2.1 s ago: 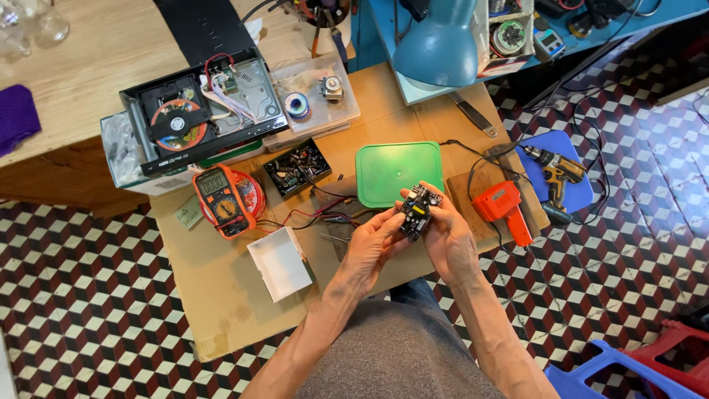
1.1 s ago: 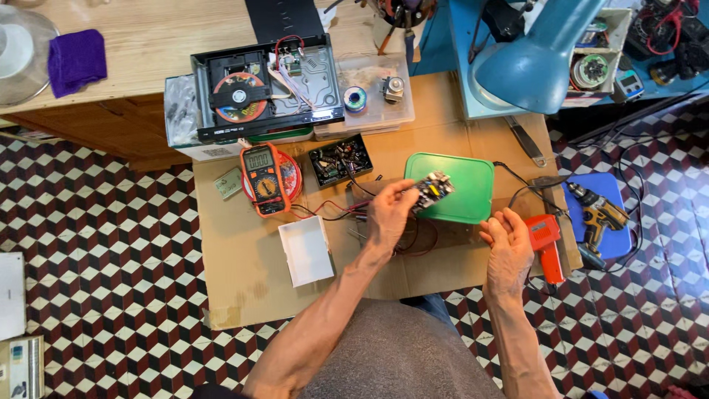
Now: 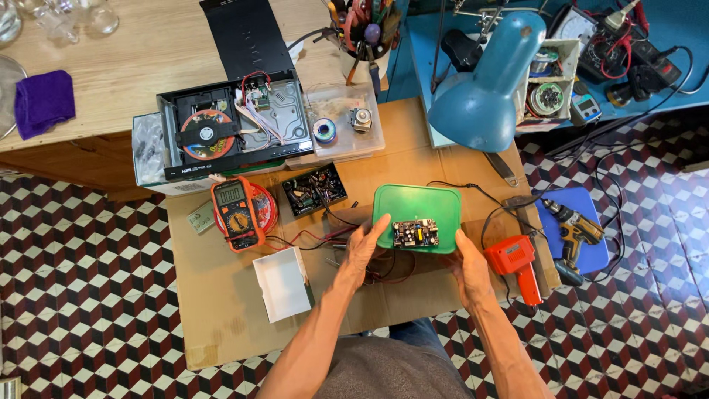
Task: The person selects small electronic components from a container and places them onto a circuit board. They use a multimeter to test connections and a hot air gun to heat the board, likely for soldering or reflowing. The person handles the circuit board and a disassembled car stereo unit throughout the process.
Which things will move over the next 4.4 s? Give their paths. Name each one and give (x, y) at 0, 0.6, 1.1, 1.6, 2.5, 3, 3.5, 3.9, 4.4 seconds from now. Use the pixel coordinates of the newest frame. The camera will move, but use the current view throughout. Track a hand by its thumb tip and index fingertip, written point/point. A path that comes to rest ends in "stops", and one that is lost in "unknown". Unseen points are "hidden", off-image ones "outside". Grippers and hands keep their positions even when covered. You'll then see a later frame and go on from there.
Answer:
small black circuit board: (415, 233) (339, 261) (360, 276) (374, 264) (318, 292) (124, 392) outside stops
green plastic lid: (417, 218) (332, 247) (353, 265) (370, 263) (349, 272) (211, 324) (211, 275) stops
round tin can of tools: hidden (419, 202) (410, 153) (414, 156) (376, 153) stops
left hand: (384, 220)/(385, 220) (296, 266)/(308, 264) (322, 289)/(328, 285) (340, 280)/(341, 278) (322, 291)/(328, 279) (190, 347)/(200, 330) (206, 298)/(219, 290) (236, 317)/(271, 300) outside/(332, 357)
right hand: (460, 234)/(443, 230) (403, 241)/(428, 190) (401, 181)/(437, 143) (417, 193)/(417, 183) (411, 231)/(401, 238) (432, 282)/(428, 285) (387, 316)/(387, 313) (300, 326)/(310, 292) (362, 314)/(338, 302)

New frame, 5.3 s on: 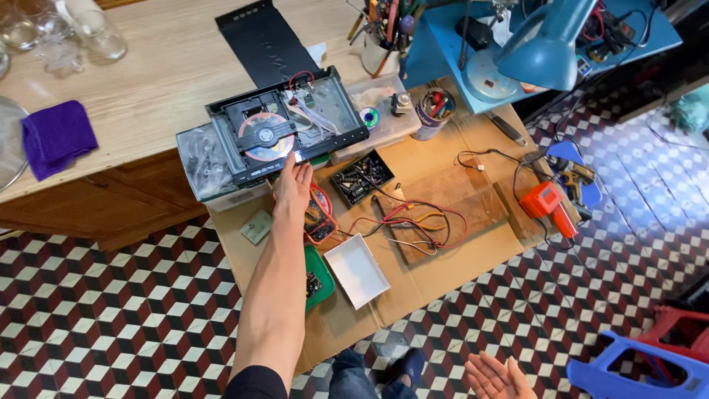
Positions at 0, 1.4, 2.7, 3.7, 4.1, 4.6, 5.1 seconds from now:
open black DVD player with disc: (287, 124) (328, 265) (305, 274) (308, 272) (313, 270) (357, 250) (357, 227)
red and black test leads: (415, 224) (440, 253) (463, 239) (463, 239) (463, 239) (463, 239) (449, 281)
orange-handled pliers: (419, 225) (419, 225) (419, 225) (419, 225) (419, 225) (419, 225) (446, 268)
left hand: (290, 151)/(296, 152) (330, 328)/(325, 314) (317, 346)/(320, 337) (318, 345)/(318, 335) (321, 340)/(325, 332) (359, 314)/(353, 303) (351, 292)/(348, 283)
right hand: (512, 361)/(482, 360) (445, 246)/(444, 235) (420, 218)/(424, 217) (416, 221)/(410, 223) (410, 216)/(402, 211) (479, 230)/(469, 227) (433, 293)/(428, 274)

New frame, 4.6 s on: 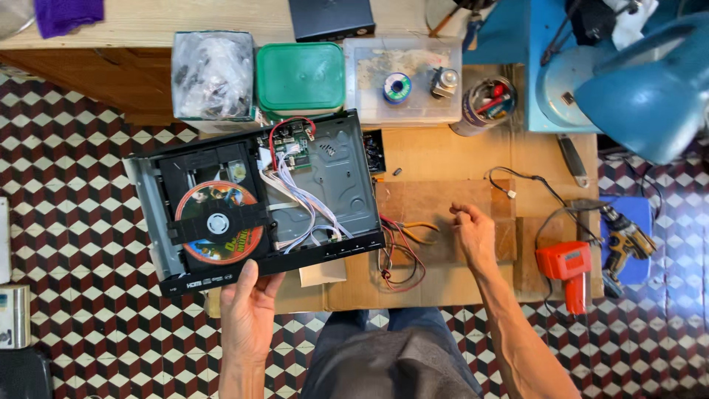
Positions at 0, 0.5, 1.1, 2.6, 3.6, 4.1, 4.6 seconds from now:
small black circuit board: hidden hidden (251, 259) (251, 259) (242, 245) (276, 254) (511, 266)
open black DVD player with disc: (256, 203) (264, 177) (381, 226) (435, 226) (428, 224) stops
red and black test leads: (399, 257) (379, 262) (345, 281) stops
orange-handled pliers: (412, 229) (375, 248) hidden hidden hidden hidden hidden
left hand: (249, 265)/(253, 250) (246, 242)/(253, 229) (350, 269)/(357, 252) (405, 263)/(402, 270) (249, 247)/(242, 220) (281, 254)/(265, 224) (465, 269)/(453, 224)
right hand: (461, 214)/(455, 205) (380, 257)/(385, 236) (501, 253)/(458, 244) (502, 226)/(494, 230) (437, 261)/(447, 243) (437, 264)/(426, 257) (494, 253)/(480, 240)

